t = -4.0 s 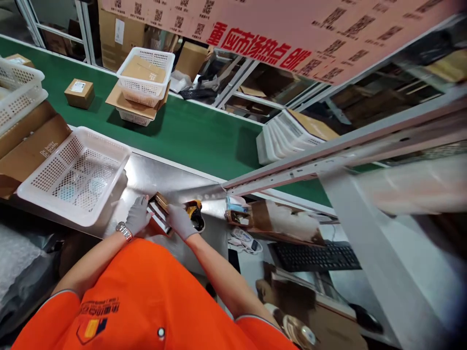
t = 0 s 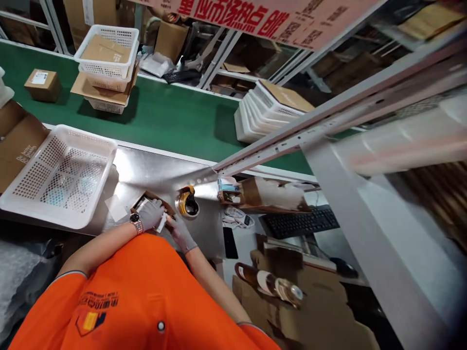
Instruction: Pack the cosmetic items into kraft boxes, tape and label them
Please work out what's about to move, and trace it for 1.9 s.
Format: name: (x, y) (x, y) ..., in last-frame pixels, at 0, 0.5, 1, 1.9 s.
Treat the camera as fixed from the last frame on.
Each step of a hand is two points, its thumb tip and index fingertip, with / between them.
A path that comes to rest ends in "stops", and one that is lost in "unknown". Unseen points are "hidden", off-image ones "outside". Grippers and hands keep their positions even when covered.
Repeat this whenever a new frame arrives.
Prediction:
cosmetic carton with white sticker: (157, 220) (149, 208) (152, 214) hidden
left hand: (159, 211)/(160, 209) (160, 213)/(159, 213) (145, 206)/(143, 193) (153, 217)/(142, 192)

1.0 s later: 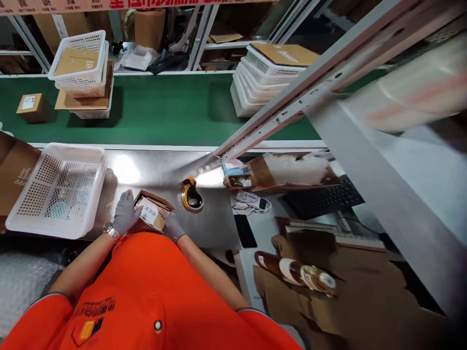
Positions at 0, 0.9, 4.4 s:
small kraft box: (153, 210) (148, 213) (141, 190)
cosmetic carton with white sticker: (151, 214) hidden (185, 214)
left hand: (142, 207)/(140, 195) (154, 217)/(140, 193) (125, 178)/(121, 186)

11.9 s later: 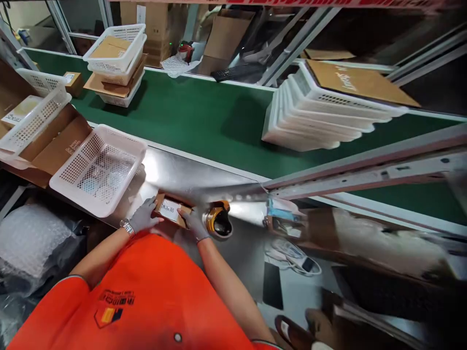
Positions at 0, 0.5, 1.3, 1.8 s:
left hand: (162, 220)/(161, 204) (164, 207)/(156, 192) (165, 209)/(168, 199) (173, 226)/(184, 212)

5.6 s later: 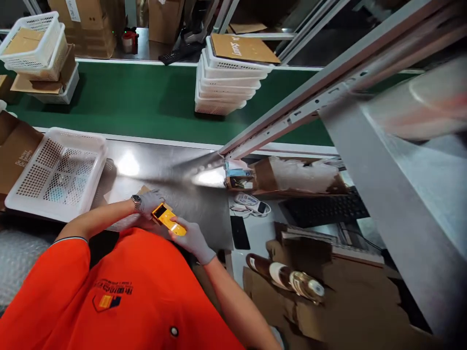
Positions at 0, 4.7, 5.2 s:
small kraft box: (148, 204) (157, 191) (155, 186)
left hand: (150, 213)/(159, 205) (158, 202)/(155, 185) (154, 184)/(151, 178)
right hand: (171, 230)/(170, 220) (162, 226)/(166, 218) (170, 231)/(170, 221)

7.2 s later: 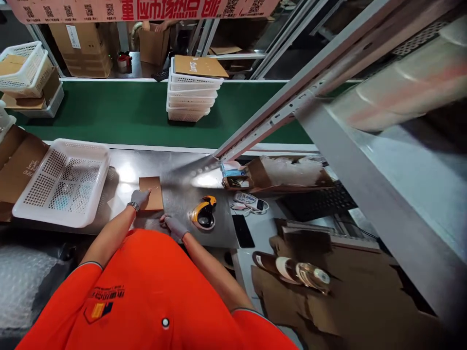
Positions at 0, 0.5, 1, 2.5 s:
right hand: (161, 216)/(160, 218) (182, 218)/(181, 219) (166, 215)/(164, 214) (126, 222)/(127, 217)

